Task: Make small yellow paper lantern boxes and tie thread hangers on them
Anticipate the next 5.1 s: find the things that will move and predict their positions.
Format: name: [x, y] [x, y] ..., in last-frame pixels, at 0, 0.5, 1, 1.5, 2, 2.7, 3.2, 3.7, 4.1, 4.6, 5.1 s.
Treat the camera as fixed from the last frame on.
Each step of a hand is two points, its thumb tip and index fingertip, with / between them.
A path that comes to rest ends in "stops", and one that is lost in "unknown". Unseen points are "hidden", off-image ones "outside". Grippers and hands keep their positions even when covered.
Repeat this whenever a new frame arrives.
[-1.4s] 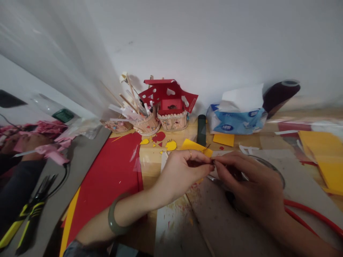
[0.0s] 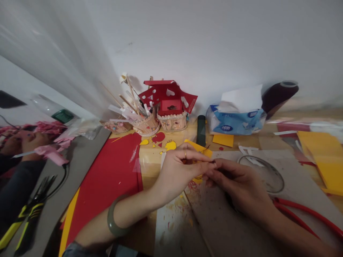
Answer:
yellow paper lantern box: [196, 157] [196, 157] [192, 160] [196, 158] [195, 160] [196, 160] [207, 159] [210, 160] [209, 155] [204, 169] [200, 173]
dark thread hanger: [212, 162] [212, 162] [211, 145] [210, 144] [225, 137] [232, 141] [225, 116] hidden hidden hidden hidden
left hand: [217, 164]/[213, 161] [216, 163]/[214, 160] [186, 136]/[181, 128] [195, 149]/[196, 138] [191, 149]/[196, 140] [191, 141]/[194, 137] [199, 176]/[204, 128] [222, 171]/[205, 138] [222, 166]/[198, 131] [188, 160]/[188, 153] [186, 160]/[180, 155]
right hand: [203, 169]/[205, 179] [201, 173]/[203, 183] [218, 145]/[211, 134] [221, 135]/[221, 141] [275, 98]/[269, 112] [280, 89]/[271, 108] unknown

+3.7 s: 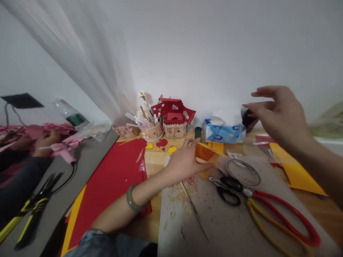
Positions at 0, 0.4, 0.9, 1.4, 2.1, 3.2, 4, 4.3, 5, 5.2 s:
yellow paper lantern box: [206, 158] [205, 154] [201, 165] [198, 169] [194, 167] [196, 165] stops
left hand: [214, 164]/[202, 142] [215, 159]/[197, 136] [189, 157]/[188, 154] [188, 157]/[183, 154] [181, 158]/[176, 154] [198, 182]/[199, 181] stops
right hand: [246, 106]/[252, 95] [218, 147]/[215, 146] [210, 148]/[208, 149] [208, 179]/[202, 169] [202, 185]/[212, 182] [208, 177]/[201, 175] [210, 183]/[202, 184] [212, 183]/[203, 185] [211, 184]/[202, 185] [206, 183]/[202, 185]

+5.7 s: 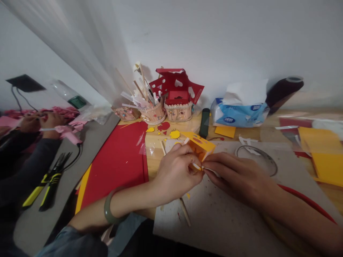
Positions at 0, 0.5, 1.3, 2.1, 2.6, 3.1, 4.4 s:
yellow paper lantern box: [199, 150] [199, 149] [200, 151] [200, 149] [204, 150] [203, 147] [190, 146]
left hand: [200, 169]/[202, 169] [199, 167]/[201, 167] [201, 169]/[200, 162] [201, 163]/[202, 160] [200, 165]/[205, 166] [204, 165]/[208, 162] [175, 152]/[187, 150]

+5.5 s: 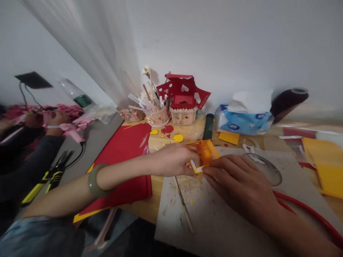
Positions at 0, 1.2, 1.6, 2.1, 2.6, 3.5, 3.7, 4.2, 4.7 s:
yellow paper lantern box: [204, 155] [206, 152] [206, 152] [210, 155] [207, 155] [209, 155] [208, 156] [209, 155] [212, 153]
left hand: [195, 175]/[198, 170] [198, 172]/[198, 168] [199, 171]/[199, 167] [200, 174]/[203, 166] [199, 167]/[203, 163] [198, 166]/[203, 164] [200, 161]/[207, 161] [202, 168]/[210, 160] [195, 166]/[205, 158]

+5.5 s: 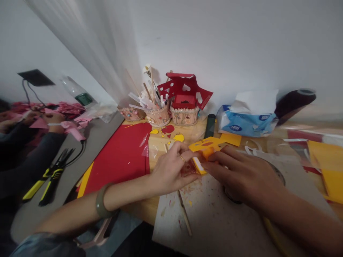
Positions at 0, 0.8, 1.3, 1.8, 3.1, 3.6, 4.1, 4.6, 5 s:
yellow paper lantern box: [207, 153] [210, 154] [215, 152] [212, 153] [206, 154] [205, 154] [207, 152] [209, 154] [210, 155]
left hand: [201, 176]/[199, 155] [211, 184]/[210, 152] [214, 176]/[206, 147] [214, 181]/[205, 149] [199, 174]/[204, 176] [200, 173]/[207, 180] [204, 172]/[205, 172] [207, 171]/[209, 173] [208, 171]/[210, 172]
right hand: [215, 166]/[205, 168] [213, 166]/[206, 171] [214, 170]/[214, 173] [215, 168]/[208, 162] [212, 175]/[206, 165] [213, 175]/[207, 169] [215, 173]/[208, 167] [216, 170]/[211, 166] [216, 169]/[211, 166]

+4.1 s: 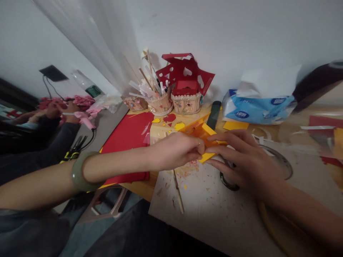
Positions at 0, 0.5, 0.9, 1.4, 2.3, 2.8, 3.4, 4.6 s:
left hand: [199, 157]/[200, 158] [201, 156]/[204, 158] [203, 155]/[205, 157] [201, 154]/[204, 156] [201, 153]/[202, 152] [200, 152]/[201, 154] [200, 149]/[202, 153] [198, 156]/[199, 154]

